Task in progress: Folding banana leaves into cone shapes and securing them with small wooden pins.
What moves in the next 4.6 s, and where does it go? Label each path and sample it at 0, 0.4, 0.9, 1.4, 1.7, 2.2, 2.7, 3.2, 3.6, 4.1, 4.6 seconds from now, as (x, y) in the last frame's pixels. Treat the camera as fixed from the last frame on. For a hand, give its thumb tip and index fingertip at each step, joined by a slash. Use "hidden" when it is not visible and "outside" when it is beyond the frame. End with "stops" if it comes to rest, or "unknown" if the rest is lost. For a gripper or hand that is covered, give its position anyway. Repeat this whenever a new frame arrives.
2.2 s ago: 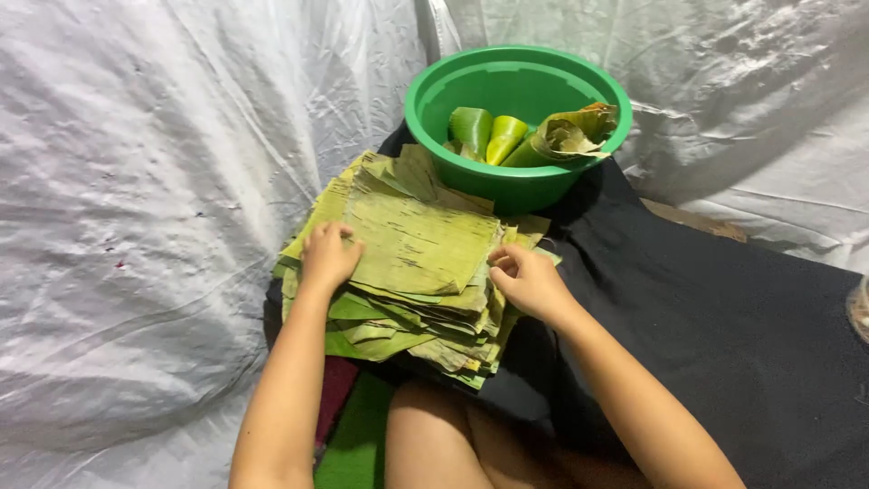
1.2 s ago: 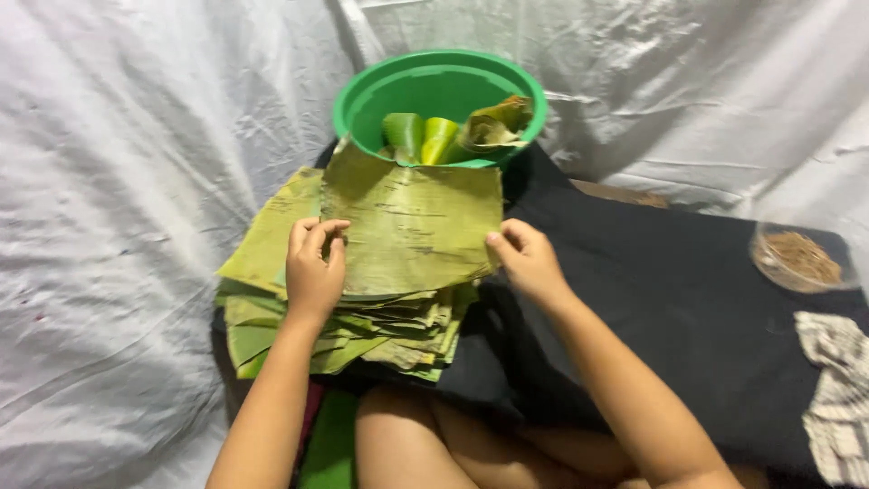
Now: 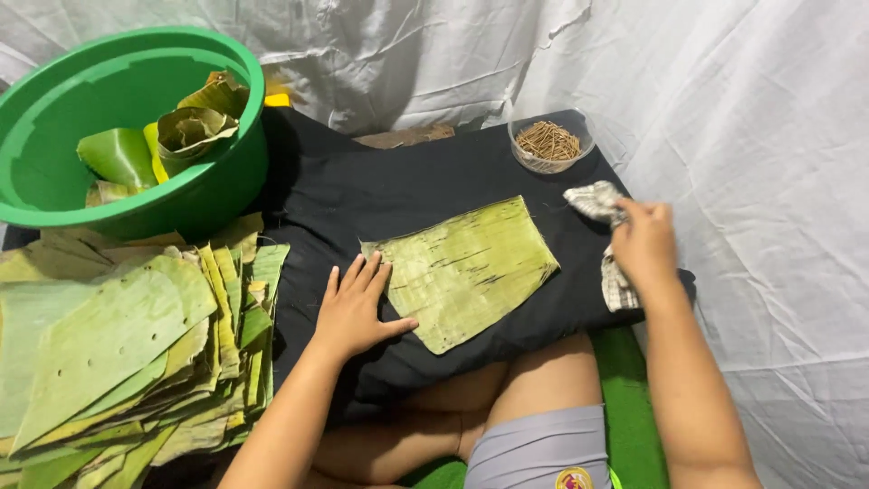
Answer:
checkered cloth: (614, 242) (399, 290) (464, 261) (403, 289) (438, 287) (601, 260) (651, 288) (651, 288) (651, 288) (610, 235) (424, 275)
left hand: (415, 323)/(386, 267) (403, 323)/(377, 273) (412, 330)/(376, 267) (413, 323)/(378, 270) (410, 327)/(376, 261) (412, 328)/(381, 266) (439, 357)/(433, 344) (397, 268)/(374, 229) (405, 300)/(395, 261) (417, 338)/(401, 266) (417, 335)/(396, 261)
right hand: (624, 231)/(617, 208) (402, 268)/(394, 251) (467, 241)/(467, 230) (413, 266)/(395, 251) (432, 274)/(417, 255) (594, 232)/(580, 222) (551, 274)/(549, 272) (557, 165)/(553, 157) (527, 210)/(529, 186) (601, 222)/(608, 192) (402, 278)/(383, 248)

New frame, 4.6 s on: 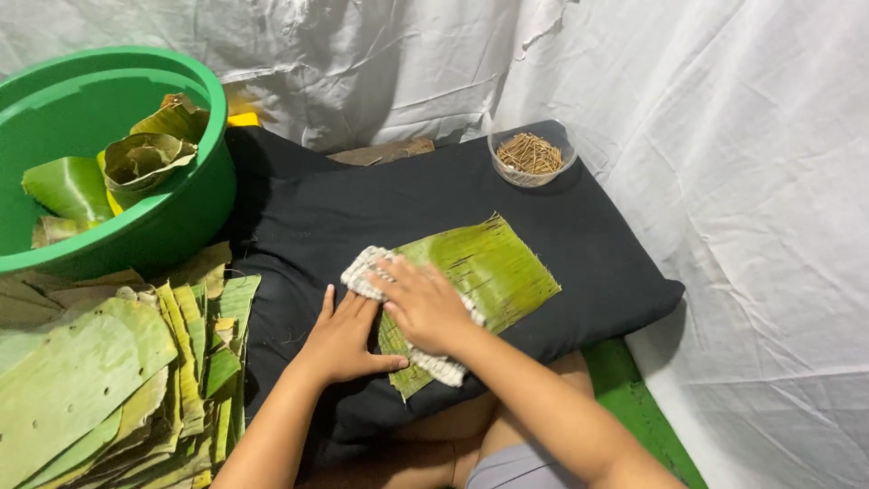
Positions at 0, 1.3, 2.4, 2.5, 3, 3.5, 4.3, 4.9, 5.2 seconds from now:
banana leaf piece with dark streaks: (468, 283) (468, 283) (456, 295) (456, 292) (454, 292) (446, 294) (434, 303) (433, 294) (426, 296)
checkered cloth: (407, 315) (579, 284) (607, 271) stops
left hand: (406, 365)/(382, 287) (408, 360)/(385, 289) (415, 392)/(398, 360) (415, 371)/(399, 358) (339, 326)/(348, 297) (374, 295)/(365, 287) (391, 329)/(373, 289) (401, 321)/(382, 286) (373, 291)/(375, 271)
right hand: (389, 306)/(367, 275) (565, 252)/(555, 229) (504, 334)/(505, 299) (493, 344)/(490, 306) (531, 272)/(508, 252) (502, 244)/(487, 236) (497, 262)/(493, 253) (471, 275)/(484, 259) (453, 303)/(465, 311)

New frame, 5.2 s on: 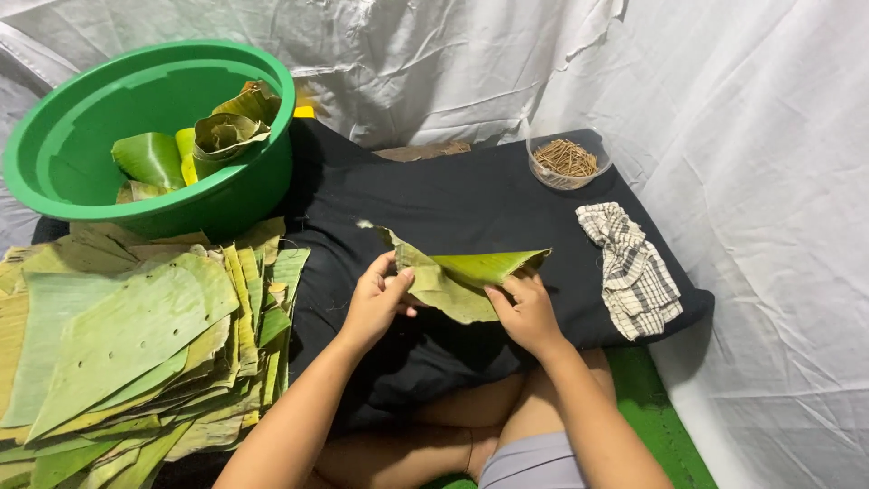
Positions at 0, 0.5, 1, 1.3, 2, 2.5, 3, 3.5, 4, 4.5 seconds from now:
banana leaf piece with dark streaks: (459, 278) (463, 300) (448, 283) (446, 277) (461, 270) (471, 253) (513, 159) (508, 145) (516, 138) (516, 137)
left hand: (408, 272)/(409, 254) (435, 328)/(446, 275) (424, 264)/(425, 322) (399, 270)/(403, 238) (450, 317)/(444, 286) (433, 270)/(462, 268) (497, 184)/(507, 183) (515, 181)/(518, 160) (533, 175)/(509, 158) (527, 176)/(507, 161)
right hand: (483, 289)/(494, 297) (479, 304)/(456, 318) (444, 331)/(447, 264) (454, 299)/(464, 254) (462, 305)/(464, 261) (481, 286)/(480, 221) (612, 152)/(617, 138) (582, 174)/(579, 170) (568, 190)/(558, 183) (569, 155)/(564, 151)

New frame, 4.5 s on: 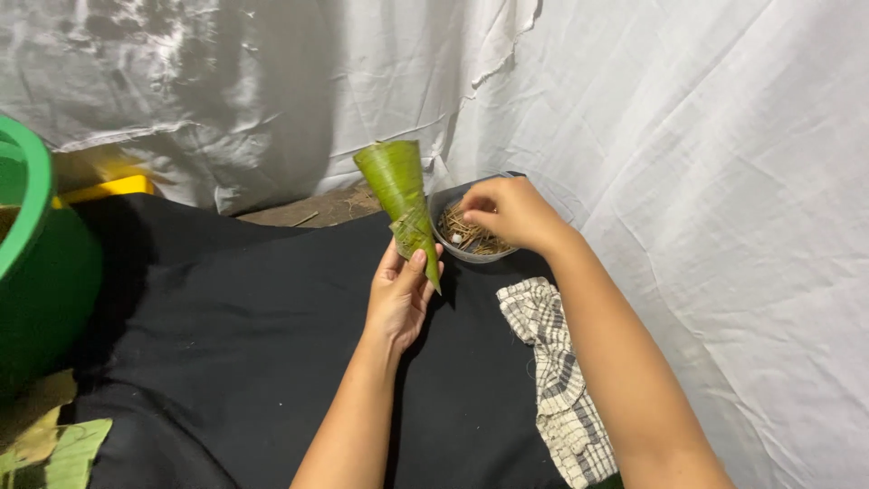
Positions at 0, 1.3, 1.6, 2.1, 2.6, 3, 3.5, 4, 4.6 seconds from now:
banana leaf piece with dark streaks: (405, 204) (408, 196) (414, 196) (410, 201) (412, 201) (414, 201) (415, 202) (415, 202) (417, 191)
small wooden pin: (460, 215) (434, 236) (426, 240) hidden hidden hidden hidden hidden hidden
small wooden pin: hidden hidden hidden hidden hidden hidden hidden (456, 251) (444, 231)
left hand: (423, 252)/(404, 227) (428, 257)/(418, 235) (430, 257)/(417, 235) (427, 252)/(413, 233) (428, 253)/(415, 235) (430, 253)/(417, 235) (431, 252)/(417, 233) stops
right hand: (472, 222)/(465, 216) (444, 234)/(444, 229) (433, 241)/(435, 233) (478, 230)/(474, 226) (464, 232)/(465, 248) (462, 229)/(470, 259) (462, 236)/(464, 256) (468, 257)/(461, 248) (448, 230)/(459, 219)

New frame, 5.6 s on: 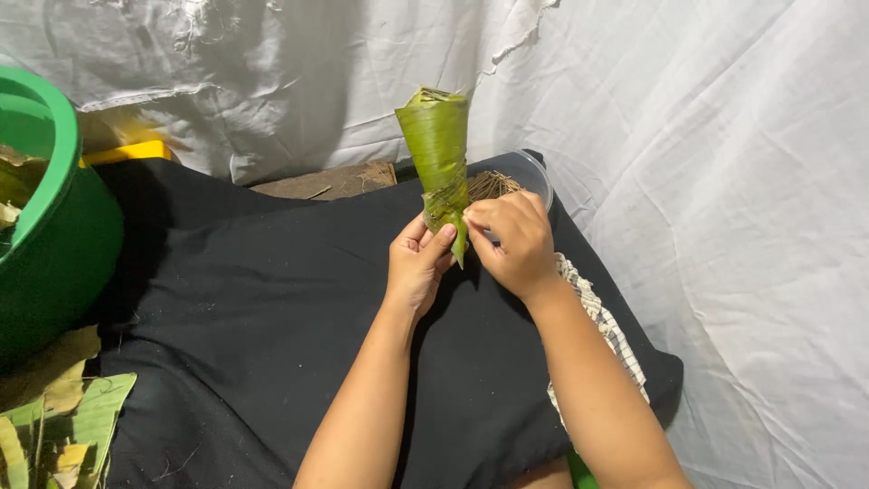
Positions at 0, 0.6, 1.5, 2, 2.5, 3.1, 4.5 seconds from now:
banana leaf piece with dark streaks: (440, 166) (451, 164) (454, 165) (463, 163) (464, 162) (448, 164) (290, 284)
left hand: (452, 229)/(439, 207) (460, 233)/(448, 207) (456, 238)/(423, 194) (457, 232)/(450, 212) (466, 236)/(455, 213) (462, 239)/(430, 213) (212, 281)/(235, 284)
right hand: (468, 210)/(468, 218) (475, 209)/(480, 200) (478, 208)/(483, 200) (490, 202)/(487, 203) (485, 209)/(485, 207) (481, 208)/(493, 174) (355, 300)/(326, 313)

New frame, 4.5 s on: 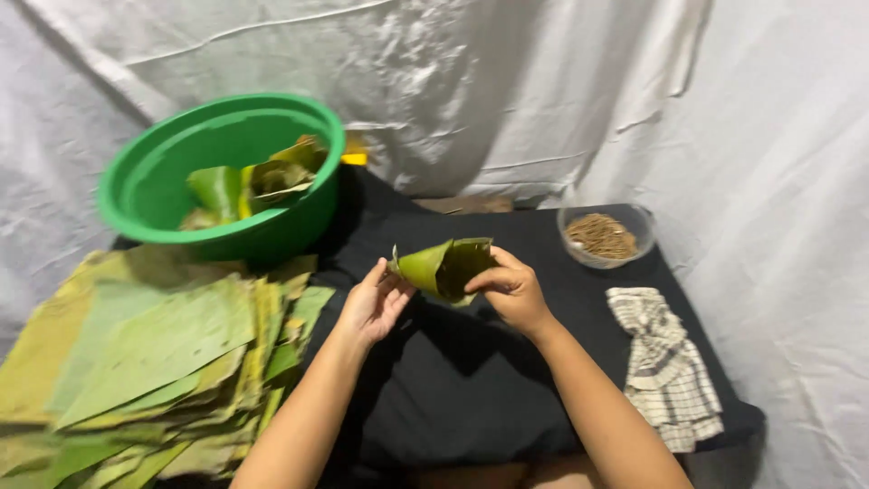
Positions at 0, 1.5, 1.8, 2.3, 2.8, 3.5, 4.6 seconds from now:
banana leaf piece with dark streaks: (437, 269) (414, 300) (404, 288) (403, 289) (377, 296) (401, 289) (405, 271)
left hand: (385, 256)/(394, 264) (383, 270)/(387, 268) (403, 280)/(388, 271) (385, 276)/(386, 258) (364, 277)/(383, 268) (403, 297)/(382, 255) (389, 271)/(367, 246)
right hand: (482, 290)/(465, 290) (428, 309)/(411, 290) (426, 323)/(401, 302) (438, 304)/(416, 292) (440, 297)/(434, 290) (423, 321)/(422, 288) (439, 301)/(445, 271)

